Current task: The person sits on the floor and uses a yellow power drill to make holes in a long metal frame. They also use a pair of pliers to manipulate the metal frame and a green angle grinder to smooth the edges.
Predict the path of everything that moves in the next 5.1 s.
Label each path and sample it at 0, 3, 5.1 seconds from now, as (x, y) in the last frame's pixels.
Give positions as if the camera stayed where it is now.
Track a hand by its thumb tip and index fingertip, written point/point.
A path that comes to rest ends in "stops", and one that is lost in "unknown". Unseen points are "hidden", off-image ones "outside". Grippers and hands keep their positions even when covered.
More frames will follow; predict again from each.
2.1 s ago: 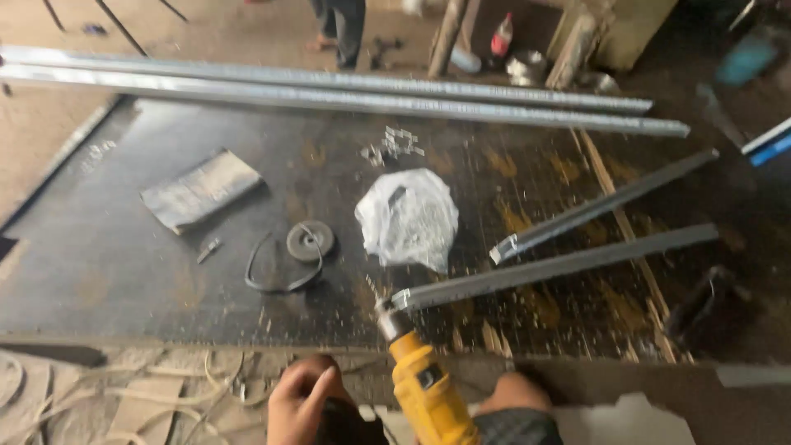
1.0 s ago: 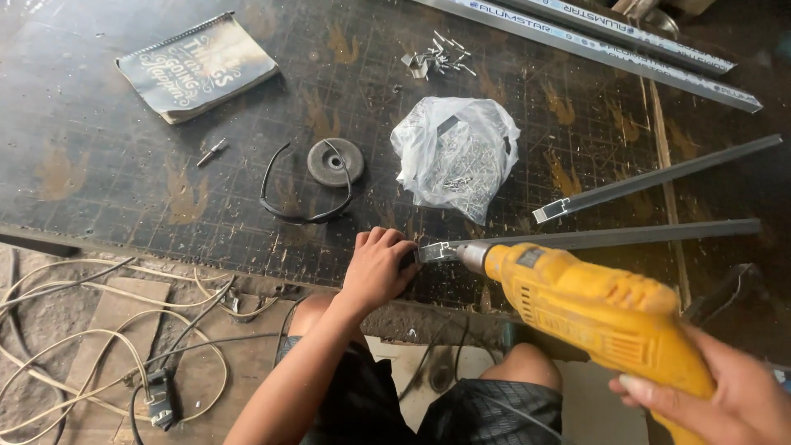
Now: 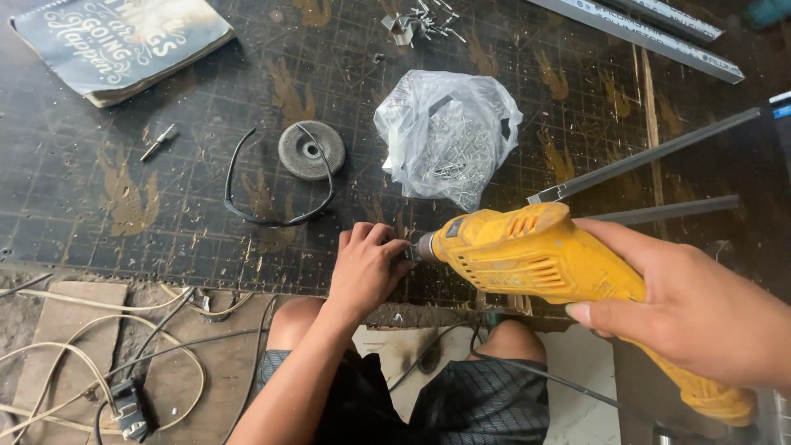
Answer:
yellow power drill: (556, 260) (465, 440) (739, 295)
left hand: (412, 264)/(407, 246) (430, 377)/(443, 377) (391, 291)/(387, 286)
right hand: (574, 306)/(556, 227) outside/(517, 432) (733, 301)/(750, 290)

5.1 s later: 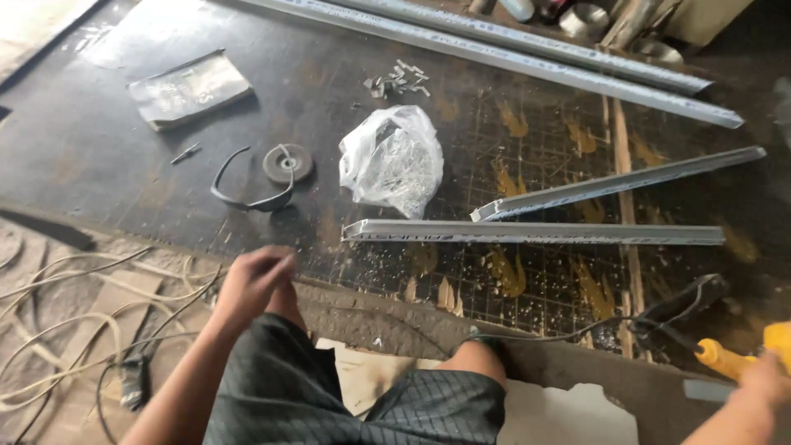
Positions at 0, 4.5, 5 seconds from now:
yellow power drill: (764, 351) (706, 321) (706, 321)
black plier-style hand riveter: (677, 309) (300, 349) (318, 332)
left hand: (292, 261)/(296, 261) (311, 317)/(323, 290) (336, 325)/(339, 286)

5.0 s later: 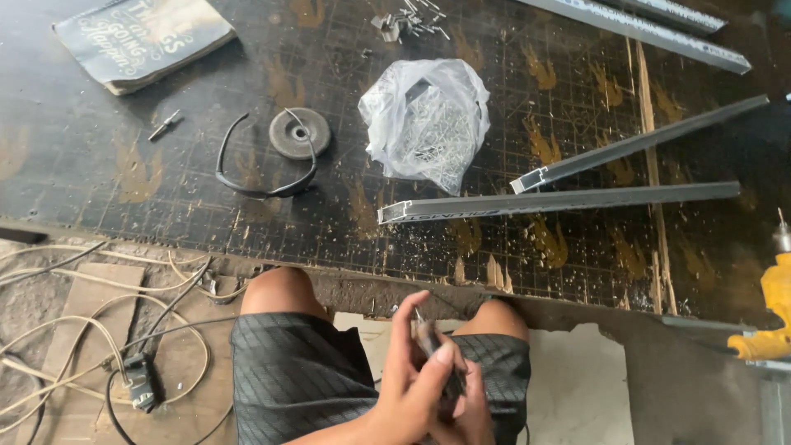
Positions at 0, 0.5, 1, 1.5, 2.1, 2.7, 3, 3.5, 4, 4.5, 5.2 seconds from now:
short aluminium frame bar: (559, 201) (584, 200) (602, 210) (604, 211) (621, 242) (632, 235) (602, 214) (618, 257) (600, 158) (458, 106) (421, 102)
black plier-style hand riveter: (445, 371) (459, 345) (456, 351) (452, 352) (474, 394) (491, 403) (466, 344) (425, 345) (458, 361) (453, 353) (460, 355)
left hand: (450, 353)/(435, 300) (428, 228)/(426, 194) (473, 227)/(471, 228) (475, 229)/(474, 232) (533, 279)/(532, 281) (552, 304)/(538, 288) (512, 271)/(473, 255) (474, 297)/(459, 273) (503, 265)/(499, 235) (450, 228)/(444, 212) (438, 216)/(425, 205)

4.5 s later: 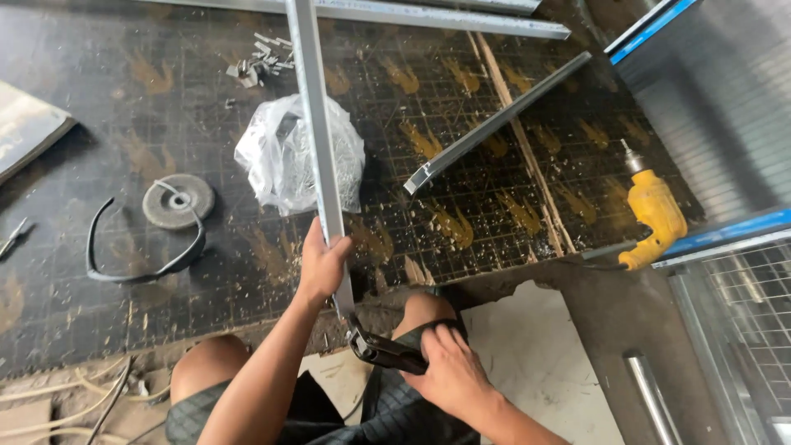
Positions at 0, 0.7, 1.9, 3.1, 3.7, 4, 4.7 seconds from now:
short aluminium frame bar: (318, 130) (295, 135) (289, 158) (277, 173) (273, 173) (256, 177) (297, 107)
black plier-style hand riveter: (393, 355) (400, 355) (405, 348) (403, 355) (400, 348) (506, 260) (558, 198)
left hand: (351, 241)/(343, 228) (334, 234)/(324, 227) (326, 234)/(319, 234) (325, 234)/(317, 236) (323, 232)/(314, 234) (309, 230)/(307, 233) (214, 243)/(168, 209)
right hand: (403, 370)/(425, 355) (398, 366)/(400, 348) (406, 375)/(408, 349) (405, 402)/(406, 340) (414, 366)/(425, 364) (486, 286)/(506, 276) (532, 201)/(564, 180)

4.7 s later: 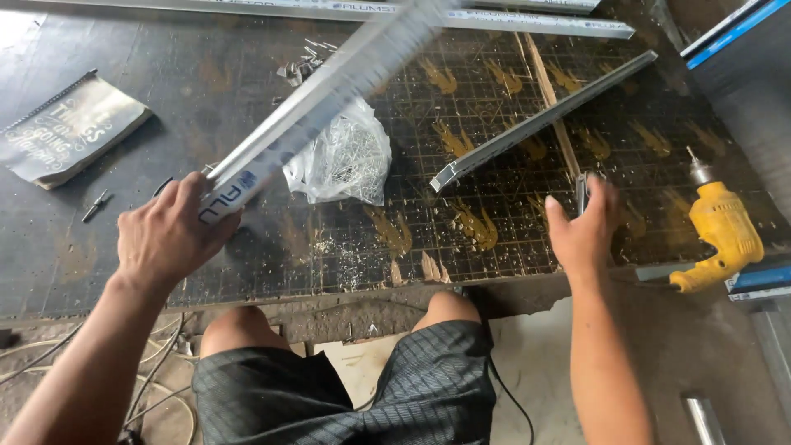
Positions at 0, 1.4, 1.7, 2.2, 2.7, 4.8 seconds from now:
short aluminium frame bar: (324, 101) (493, 189) (456, 192) (465, 192) (458, 183) (458, 183)
black plier-style hand riveter: (582, 200) (575, 224) (575, 224) (588, 213) (590, 223) (590, 223)
left hand: (237, 218)/(202, 185) (362, 320)/(349, 256) (325, 280)/(322, 253) (331, 267)/(316, 230) (242, 243)/(243, 242) (260, 195)/(259, 194)
right hand: (551, 202)/(589, 181) (450, 194)/(461, 209) (414, 201)/(419, 219) (575, 232)/(603, 223) (460, 319)/(464, 319) unknown

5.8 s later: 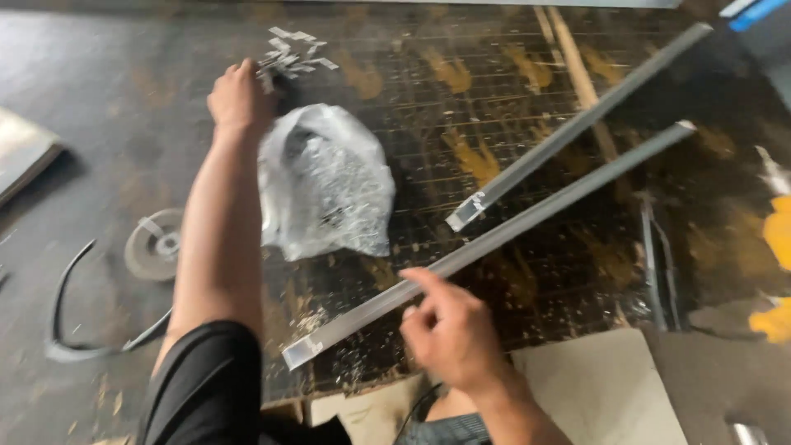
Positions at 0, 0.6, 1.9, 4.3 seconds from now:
short aluminium frame bar: (494, 239) (494, 239) (508, 251) (459, 266)
small metal corner bracket: (263, 77) (244, 187) (301, 359) (289, 357)
left hand: (279, 94)/(259, 81) (223, 191)/(237, 200) (319, 366)/(310, 334) (308, 375)/(296, 336)
right hand: (412, 313)/(404, 272) (428, 317)/(429, 264) (396, 349)/(404, 292) unknown

